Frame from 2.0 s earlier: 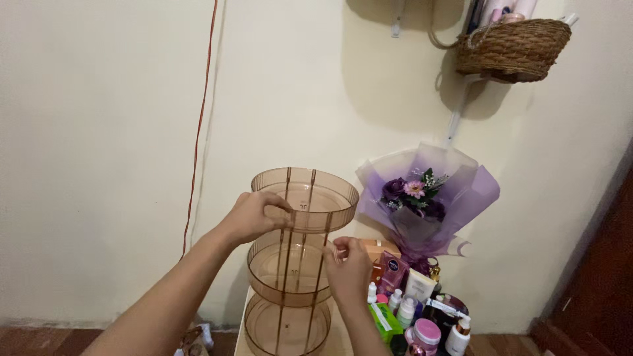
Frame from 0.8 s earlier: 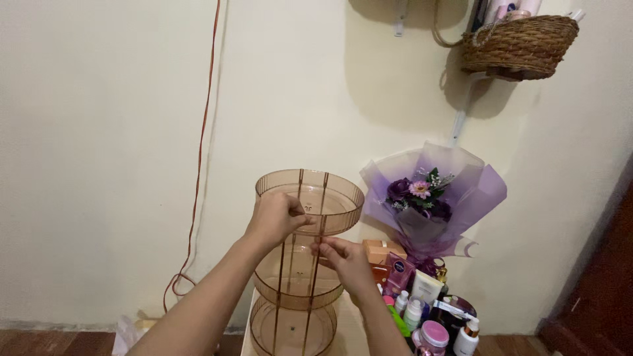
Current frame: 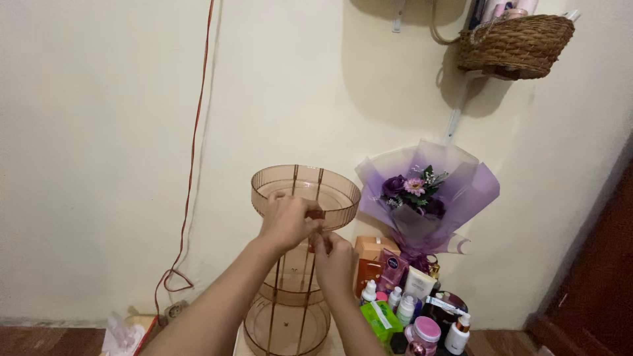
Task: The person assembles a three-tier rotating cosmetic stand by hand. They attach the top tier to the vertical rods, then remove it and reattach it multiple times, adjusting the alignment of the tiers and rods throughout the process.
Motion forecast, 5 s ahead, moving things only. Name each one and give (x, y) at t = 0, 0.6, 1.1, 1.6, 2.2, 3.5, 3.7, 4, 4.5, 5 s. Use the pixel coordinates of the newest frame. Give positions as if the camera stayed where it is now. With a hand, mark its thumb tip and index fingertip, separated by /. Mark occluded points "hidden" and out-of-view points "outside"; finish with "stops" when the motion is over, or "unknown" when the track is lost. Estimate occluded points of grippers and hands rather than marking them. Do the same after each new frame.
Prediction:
left hand: (321, 222)/(319, 218) (327, 221)/(321, 219) (307, 207)/(297, 204) (301, 217)/(291, 216) (303, 216)/(291, 218) (311, 215)/(302, 219) (304, 213)/(292, 213) (320, 211)/(305, 221) (318, 207)/(301, 221) (308, 212)/(307, 214)
right hand: (316, 236)/(317, 235) (319, 235)/(320, 237) (325, 232)/(326, 237) (335, 230)/(334, 229) (340, 229)/(339, 230) (317, 234)/(318, 237) (337, 239)/(344, 236) (332, 230)/(330, 233) (333, 228)/(330, 236) (344, 235)/(343, 236)

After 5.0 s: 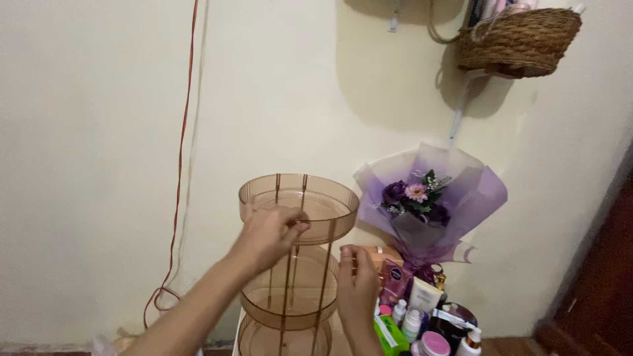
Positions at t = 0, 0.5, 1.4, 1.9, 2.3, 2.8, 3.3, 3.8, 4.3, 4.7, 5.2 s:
left hand: (307, 226)/(306, 228) (277, 206)/(258, 186) (310, 252)/(300, 219) (310, 251)/(295, 214) (310, 257)/(312, 220) (310, 250)/(310, 219) (317, 250)/(315, 219) (316, 250)/(314, 220) (310, 248)/(314, 219) (293, 237)/(300, 218) (299, 235)/(304, 221)
right hand: (348, 250)/(346, 251) (381, 248)/(380, 246) (324, 260)/(332, 216) (328, 254)/(345, 251) (323, 252)/(320, 249) (324, 247)/(322, 249) (328, 243)/(327, 248) (327, 242)/(325, 249) (331, 244)/(331, 247) (302, 257)/(305, 255) (311, 242)/(305, 257)

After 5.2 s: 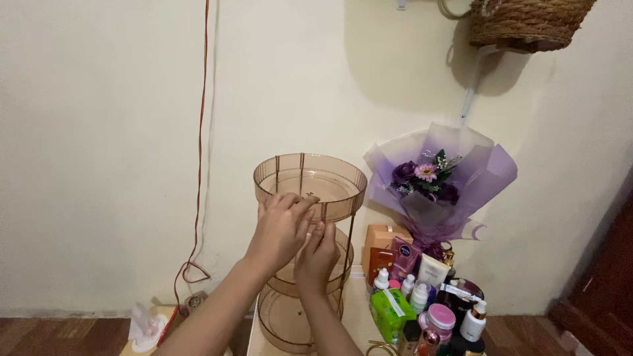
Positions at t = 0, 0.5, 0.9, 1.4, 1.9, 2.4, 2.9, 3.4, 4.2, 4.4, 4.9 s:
left hand: (308, 215)/(313, 202) (313, 216)/(310, 206) (311, 209)/(306, 209) (310, 205)/(306, 202) (310, 199)/(307, 193) (323, 205)/(310, 210) (323, 216)/(302, 218) (271, 210)/(262, 177) (321, 240)/(317, 197) (320, 239)/(317, 198) (289, 229)/(279, 188)
right hand: (320, 223)/(314, 236) (317, 228)/(314, 233) (335, 228)/(338, 230) (326, 221)/(327, 229) (336, 225)/(337, 231) (316, 228)/(316, 236) (320, 234)/(321, 235) (380, 251)/(417, 219) (334, 278)/(376, 230) (330, 283)/(373, 236) (326, 260)/(345, 192)

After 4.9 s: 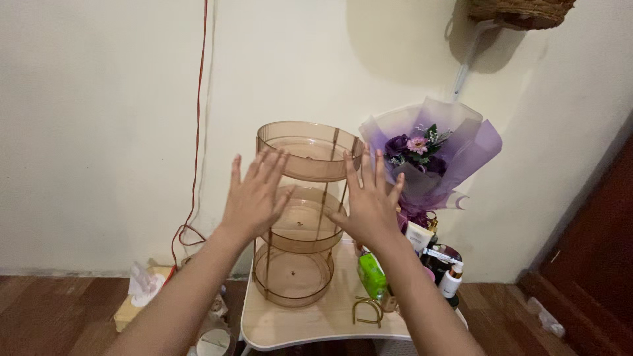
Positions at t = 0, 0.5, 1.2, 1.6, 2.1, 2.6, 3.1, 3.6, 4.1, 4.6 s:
tiered amber stand with gold rods: (299, 232) (300, 230) (295, 230) (297, 227) (295, 227) (295, 227) (297, 229) (298, 227) (290, 218) (292, 224)
left hand: (295, 185)/(286, 146) (312, 187)/(310, 150) (285, 177)/(271, 147) (291, 171)/(289, 155) (297, 172)/(293, 162) (304, 176)/(293, 165) (315, 170)/(310, 170) (303, 182)/(299, 152) (326, 172)/(328, 150) (265, 165)/(269, 135)
right hand: (328, 215)/(348, 153) (331, 222)/(350, 156) (322, 215)/(347, 160) (327, 186)/(332, 187) (332, 183)/(332, 185) (334, 191)/(343, 190) (333, 181)/(332, 187) (344, 183)/(340, 189) (356, 158)/(362, 149) (321, 187)/(336, 181)

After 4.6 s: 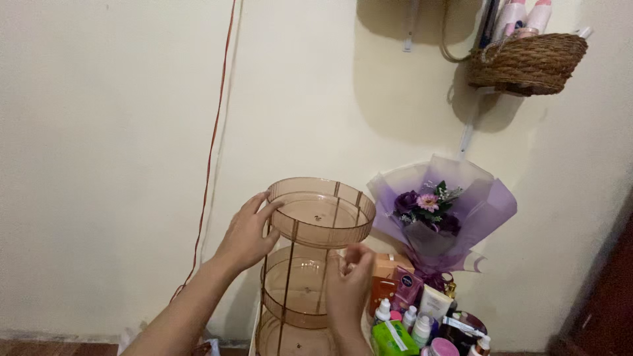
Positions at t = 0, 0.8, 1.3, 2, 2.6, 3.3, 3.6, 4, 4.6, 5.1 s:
round amber plastic tray: (320, 213) (318, 212) (308, 231) (352, 189) (431, 227) (428, 231) (399, 203) (374, 189) (348, 191) (427, 210)
left hand: (276, 230)/(281, 199) (321, 236)/(316, 229) (318, 242)/(310, 229) (368, 227)/(374, 208) (288, 314)/(294, 289) (318, 304)/(300, 293) (328, 226)/(317, 175) (334, 205)/(338, 177) (314, 223)/(314, 195) (285, 316)/(286, 276)
right hand: (333, 254)/(349, 247) (355, 241)/(349, 245) (359, 238)/(345, 246) (390, 202)/(377, 209) (465, 250)/(450, 250) (470, 250)/(454, 253) (449, 219)/(432, 220) (425, 195)/(418, 199) (369, 239)/(371, 203) (447, 259)/(456, 228)

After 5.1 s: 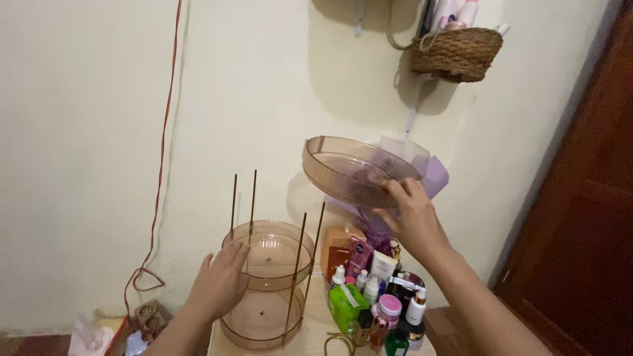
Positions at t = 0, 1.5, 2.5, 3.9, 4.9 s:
round amber plastic tray: (362, 173) (374, 233) (354, 248) (385, 275) (391, 288)
tiered amber stand with gold rods: (267, 266) (264, 263) (252, 259) (240, 260) (261, 257)
left hand: (245, 277)/(244, 242) (275, 278)/(263, 273) (240, 343)/(245, 330) (249, 345)/(242, 330) (265, 348)/(262, 324)
right hand: (377, 212)/(384, 186) (387, 268)/(394, 248) (363, 280)/(367, 259) (390, 315)/(397, 295) (398, 331)/(405, 309)

